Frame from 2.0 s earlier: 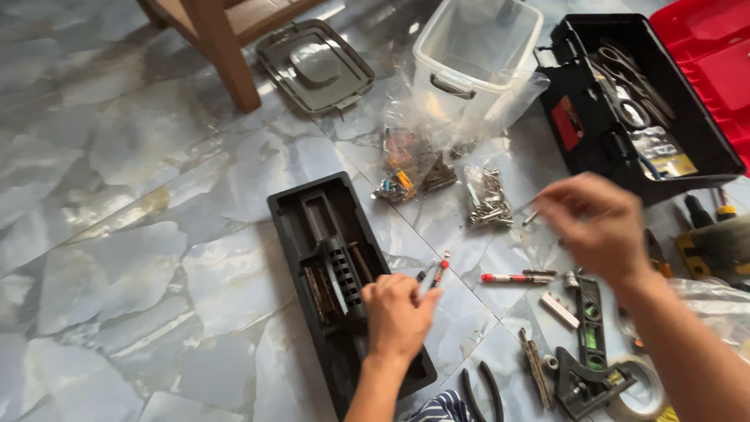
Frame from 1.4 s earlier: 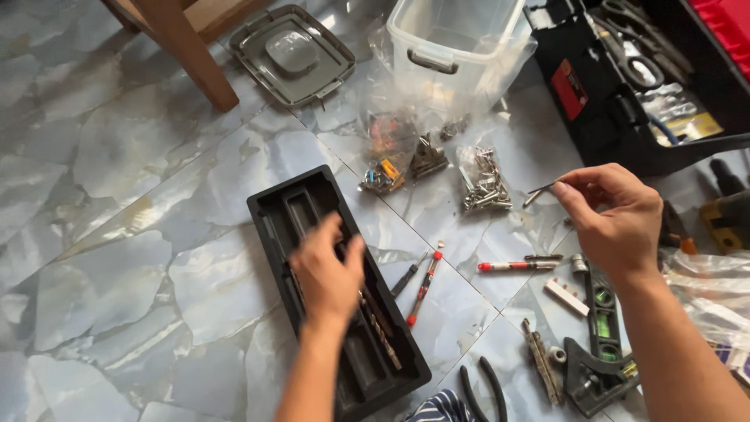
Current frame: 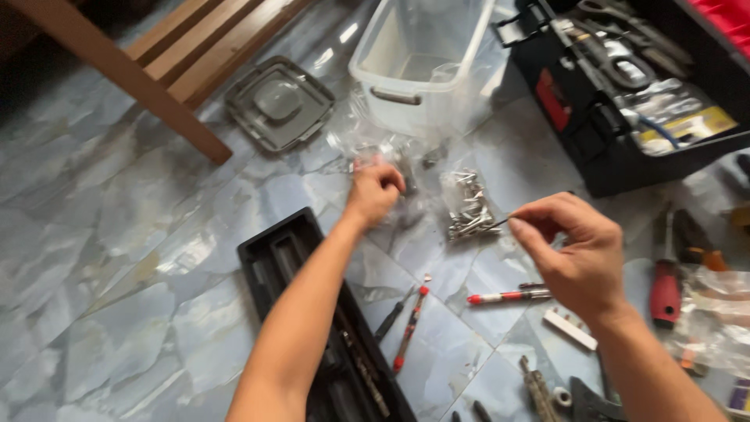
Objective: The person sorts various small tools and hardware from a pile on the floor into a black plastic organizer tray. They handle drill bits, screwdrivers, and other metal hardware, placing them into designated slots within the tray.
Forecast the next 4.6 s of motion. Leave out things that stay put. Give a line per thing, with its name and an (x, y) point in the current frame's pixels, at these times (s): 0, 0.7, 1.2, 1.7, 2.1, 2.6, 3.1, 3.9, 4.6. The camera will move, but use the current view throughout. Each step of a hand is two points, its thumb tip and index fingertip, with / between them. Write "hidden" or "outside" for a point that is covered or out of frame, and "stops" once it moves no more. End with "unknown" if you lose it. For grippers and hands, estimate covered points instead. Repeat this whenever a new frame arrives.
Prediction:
thin dark drill bit: (499, 223) (494, 224) (517, 184) hidden hidden hidden hidden hidden hidden
empty clear plastic bag: (375, 152) (352, 158) (405, 197) (428, 212) (416, 197) (421, 209) (409, 201) (333, 180) hidden
left hand: (395, 186)/(402, 188) (347, 128)/(347, 124) (439, 174)/(450, 160) (425, 175)/(438, 160) (402, 170)/(396, 168) (411, 183)/(401, 204) (403, 193)/(402, 186) (325, 167)/(318, 171) (334, 282)/(327, 244)
right hand: (514, 224)/(517, 219) (507, 225)/(508, 220) (541, 187)/(547, 188) (533, 233)/(536, 213) (545, 386)/(558, 369) (567, 407)/(570, 407) (528, 403)/(545, 401) (637, 343)/(644, 340) outside

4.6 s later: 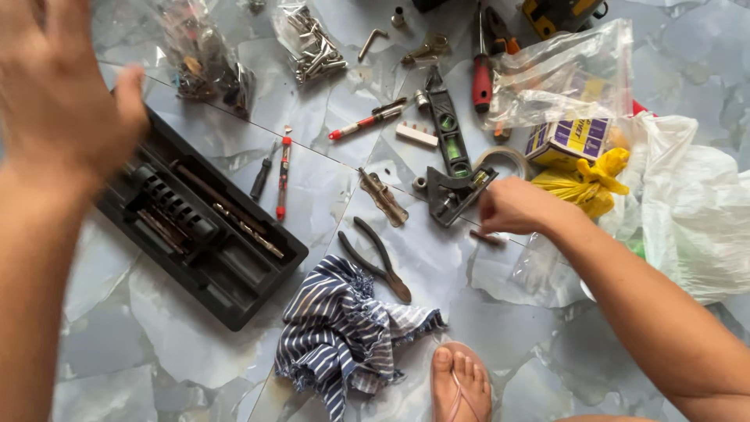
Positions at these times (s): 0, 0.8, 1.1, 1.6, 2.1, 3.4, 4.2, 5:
white bit holder strip: (417, 135) (417, 135) (417, 135) (417, 135) (417, 135) (349, 224) (256, 240) hidden
short rusty metal bit: (489, 238) (215, 234) (109, 233) hidden hidden hidden hidden hidden
left hand: (127, 76)/(83, 17) (195, 219)/(195, 205) (162, 214)/(145, 197) (195, 206)/(178, 185) (182, 210)/(173, 195) (301, 230)/(290, 249) (266, 234)/(251, 235) (261, 216)/(246, 221)
right hand: (484, 234)/(487, 226) (404, 179)/(404, 171) (421, 178)/(418, 172) (433, 163)/(435, 160) (456, 132)/(458, 120) (357, 224)/(366, 209) (386, 186)/(387, 184) (430, 155)/(424, 132)

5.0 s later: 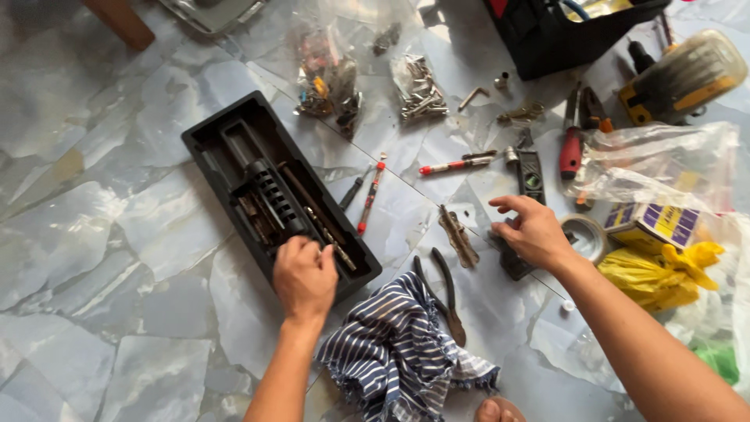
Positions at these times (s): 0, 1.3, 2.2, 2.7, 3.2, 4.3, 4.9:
red-capped drill bit tube: (370, 197) (365, 239) (295, 134) (258, 160) (257, 155) (306, 131) (294, 132)
red-capped drill bit tube: (452, 165) (347, 249) (280, 138) (235, 157) (237, 150) (294, 131) (279, 126)
left hand: (335, 247)/(320, 248) (214, 209)/(198, 201) (184, 177)/(152, 154) (212, 158)/(190, 137) (234, 163)/(215, 142) stops
right hand: (495, 226)/(493, 204) (347, 256)/(348, 254) (284, 146)/(285, 130) (240, 156)/(240, 146) (245, 158)/(256, 154) (293, 129)/(304, 125) (296, 140)/(293, 137)

